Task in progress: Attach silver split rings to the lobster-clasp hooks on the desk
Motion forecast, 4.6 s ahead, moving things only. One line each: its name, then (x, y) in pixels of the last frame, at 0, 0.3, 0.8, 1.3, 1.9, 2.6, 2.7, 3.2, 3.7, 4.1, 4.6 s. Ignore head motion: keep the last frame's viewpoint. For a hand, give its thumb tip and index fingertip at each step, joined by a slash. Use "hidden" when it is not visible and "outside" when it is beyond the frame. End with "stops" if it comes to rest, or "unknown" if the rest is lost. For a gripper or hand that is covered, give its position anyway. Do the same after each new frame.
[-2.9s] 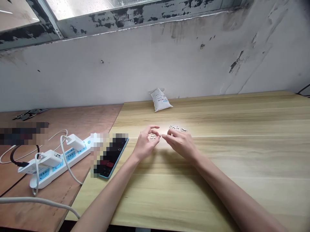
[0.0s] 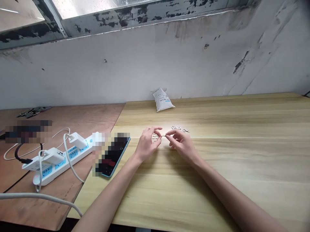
left hand: (160, 137)/(163, 129) (161, 138)/(164, 130) (163, 138)/(164, 132) (162, 137)/(162, 138) (161, 136)/(163, 135) (161, 136)/(163, 137) (161, 136)/(162, 136) (161, 137)/(162, 138) (159, 136)/(161, 137) (161, 138)/(162, 139) (164, 138)/(165, 138)
right hand: (166, 137)/(166, 138) (165, 137)/(165, 137) (164, 137)/(161, 138) (165, 137)/(162, 137) (166, 136)/(163, 136) (168, 135)/(166, 135) (167, 135)/(165, 135) (167, 135)/(166, 135) (168, 133)/(168, 135) (164, 138)/(163, 138) (165, 141)/(164, 146)

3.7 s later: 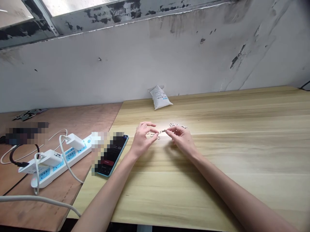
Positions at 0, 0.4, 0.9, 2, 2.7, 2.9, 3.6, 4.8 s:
silver lobster-clasp hook: (163, 131) (161, 135) hidden (161, 147) stops
silver split ring: (159, 133) hidden hidden (159, 149) stops
silver lobster-clasp hook: hidden hidden hidden (174, 133) (170, 139) (170, 137) (169, 138) (164, 134)
left hand: (157, 133)/(159, 135) (159, 135)/(160, 136) (162, 136)/(163, 136) (160, 141)/(162, 141) (161, 139)/(161, 142) (161, 139)/(161, 141) (161, 138)/(162, 137) (165, 138)/(165, 138)
right hand: (166, 130)/(166, 133) (162, 136)/(162, 136) (163, 139)/(162, 144) (180, 135)/(179, 137) (173, 137)/(172, 140) (173, 137)/(174, 140) (173, 138)/(173, 141) (165, 139)/(165, 139)

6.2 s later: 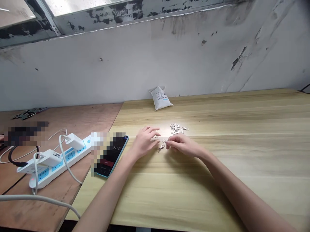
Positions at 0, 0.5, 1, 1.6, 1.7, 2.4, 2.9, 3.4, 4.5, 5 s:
silver lobster-clasp hook: hidden (172, 134) (170, 135) (166, 139) (166, 139) (162, 140) (162, 138) (163, 137) (170, 146) (170, 146)
left hand: (159, 139)/(161, 138) (154, 141)/(153, 144) (157, 141)/(157, 144) (157, 139)/(160, 141) (157, 140)/(160, 142) (158, 138)/(159, 140) (160, 140)/(161, 141) (163, 138)/(163, 138) (164, 146)/(162, 146) (160, 136)/(159, 136)
right hand: (165, 142)/(170, 152) (175, 134)/(175, 136) (173, 134)/(173, 137) (168, 139)/(168, 141) (168, 139)/(168, 141) (164, 141)/(164, 143) (165, 139)/(166, 141) (163, 140)/(162, 144) (176, 133)/(179, 139) (177, 133)/(178, 136)

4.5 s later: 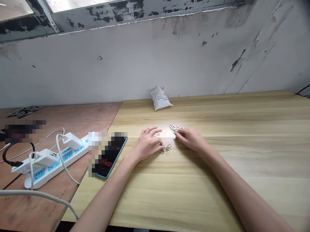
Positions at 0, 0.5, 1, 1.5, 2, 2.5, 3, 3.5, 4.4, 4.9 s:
silver lobster-clasp hook: (174, 132) (173, 134) (171, 135) (170, 134) (165, 134) (165, 134) (163, 134) (162, 136) (164, 141) (164, 141)
left hand: (163, 147)/(161, 147) (159, 137)/(158, 137) (163, 139)/(163, 140) (159, 136)/(160, 137) (159, 136)/(161, 136) (164, 138)/(163, 139) (164, 137)/(163, 138) (162, 135)/(160, 136) (159, 134)/(160, 134) (159, 131)/(159, 130)
right hand: (175, 134)/(178, 141) (176, 134)/(177, 137) (174, 135)/(176, 139) (172, 137)/(173, 139) (166, 134)/(169, 135) (167, 132)/(166, 134) (161, 139)/(159, 143) (163, 138)/(160, 142) (184, 134)/(183, 136) (179, 133)/(178, 136)

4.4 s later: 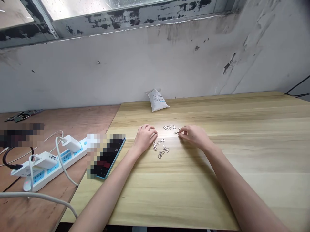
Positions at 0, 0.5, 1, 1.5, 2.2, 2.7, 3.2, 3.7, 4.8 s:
silver lobster-clasp hook: (177, 133) (172, 134) (173, 137) (173, 136) (172, 136) (170, 141) (171, 141) (171, 140) (164, 140)
right hand: (181, 134)/(180, 136) (176, 134)/(176, 137) (176, 138)/(177, 139) (177, 138)/(178, 140) (176, 137)/(178, 140) (173, 144)/(175, 144) (175, 144)/(175, 144) (174, 140)/(173, 140) (169, 142)/(164, 142)

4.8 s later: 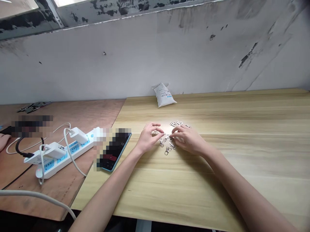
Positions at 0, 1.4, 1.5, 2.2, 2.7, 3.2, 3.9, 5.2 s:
silver lobster-clasp hook: (170, 136) (168, 131) (168, 132) (166, 130) (164, 132) (166, 129) (166, 130) (164, 134)
left hand: (165, 134)/(165, 134) (164, 133)/(164, 133) (164, 133)/(164, 132) (163, 133)/(161, 134) (164, 133)/(162, 133) (163, 132)/(163, 132) (163, 131)/(164, 133) (166, 130)/(162, 127)
right hand: (176, 138)/(170, 138) (170, 131)/(169, 133) (170, 132)/(169, 131) (169, 132)/(166, 131) (167, 133)/(163, 134) (170, 130)/(165, 130) (169, 131)/(165, 131) (164, 135)/(163, 138)

